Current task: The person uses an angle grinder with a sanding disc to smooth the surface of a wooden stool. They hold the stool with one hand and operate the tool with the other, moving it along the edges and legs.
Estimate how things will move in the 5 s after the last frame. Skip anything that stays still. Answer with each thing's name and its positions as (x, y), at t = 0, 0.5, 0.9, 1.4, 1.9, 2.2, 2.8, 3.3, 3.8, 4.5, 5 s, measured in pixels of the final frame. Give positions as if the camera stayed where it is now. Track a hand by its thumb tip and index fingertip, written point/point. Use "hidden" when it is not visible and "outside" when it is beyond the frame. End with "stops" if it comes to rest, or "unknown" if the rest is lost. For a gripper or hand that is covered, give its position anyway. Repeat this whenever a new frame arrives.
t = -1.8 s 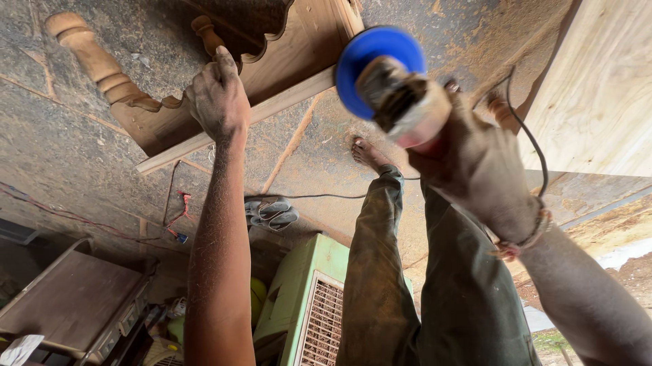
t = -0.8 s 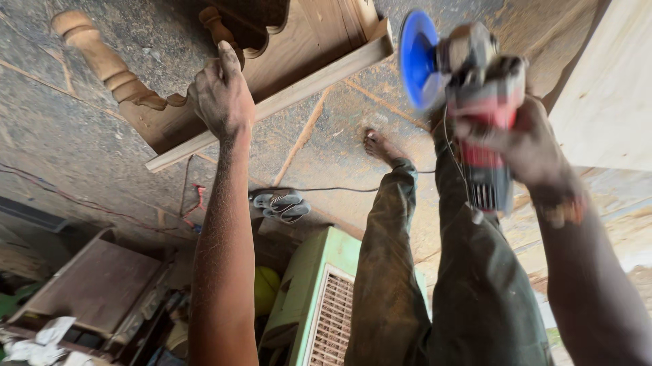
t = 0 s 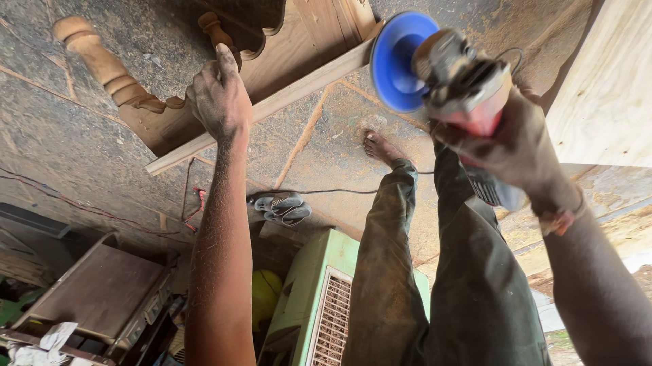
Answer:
red angle grinder with blue sanding disc: (467, 97) (476, 103) (394, 117) (451, 88) (467, 99) (385, 122) (472, 102) (426, 104) (478, 93) (491, 79) (393, 106)
right hand: (443, 135)/(450, 105) (455, 142)/(459, 111) (406, 158)/(436, 103) (437, 133)/(438, 110) (449, 139)/(459, 109) (398, 162)/(425, 112) (449, 144)/(469, 111) (421, 148)/(450, 102) (458, 125)/(461, 101) (465, 123)/(489, 86) (402, 151)/(438, 106)

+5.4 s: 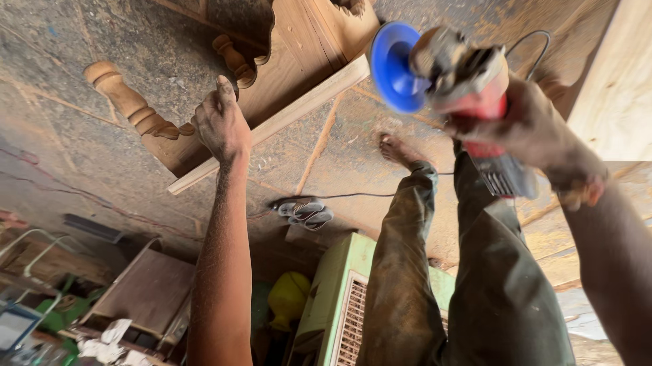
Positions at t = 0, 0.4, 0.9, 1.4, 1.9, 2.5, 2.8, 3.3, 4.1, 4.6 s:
red angle grinder with blue sanding disc: (469, 94) (469, 104) (465, 90) (459, 97) (449, 113) (449, 109) (464, 131) (482, 130) (580, 81) outside
wooden stool with turned legs: (270, 91) (276, 90) (282, 85) (278, 87) (276, 87) (275, 89) (270, 98) (239, 103) (216, 104) (211, 110)
left hand: (224, 80)/(230, 93) (223, 80)/(227, 93) (224, 79)/(222, 92) (224, 81)/(224, 94) (222, 83)/(226, 96) (222, 82)/(227, 97) (223, 83)/(234, 99) (231, 99)/(233, 90) (181, 61)/(184, 63) (178, 56)/(186, 73)
right hand: (455, 129)/(456, 101) (458, 145)/(456, 115) (458, 112)/(446, 97) (459, 126)/(445, 107) (451, 135)/(436, 119) (449, 124)/(433, 112) (466, 170)/(458, 145) (465, 176)/(479, 128) (564, 123)/(554, 90) outside

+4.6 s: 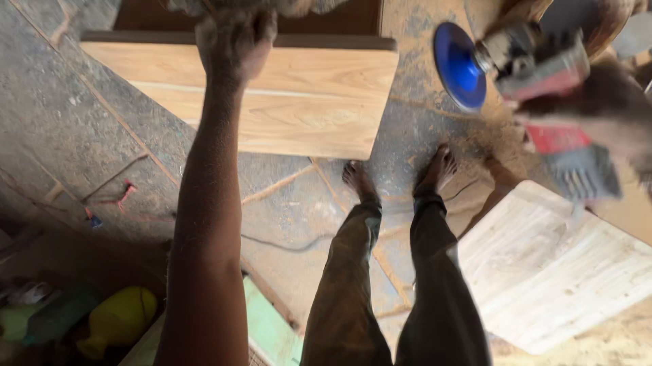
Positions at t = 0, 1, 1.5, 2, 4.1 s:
red angle grinder with blue sanding disc: (543, 91) (522, 60) (508, 79) (514, 115) (511, 115)
wooden stool with turned legs: (255, 76) (258, 82) (260, 84) (266, 82) (264, 80)
right hand: (527, 117)/(523, 96) (509, 95)/(487, 52) (499, 112)/(490, 84) (503, 141)/(495, 117) (495, 141)/(489, 110)

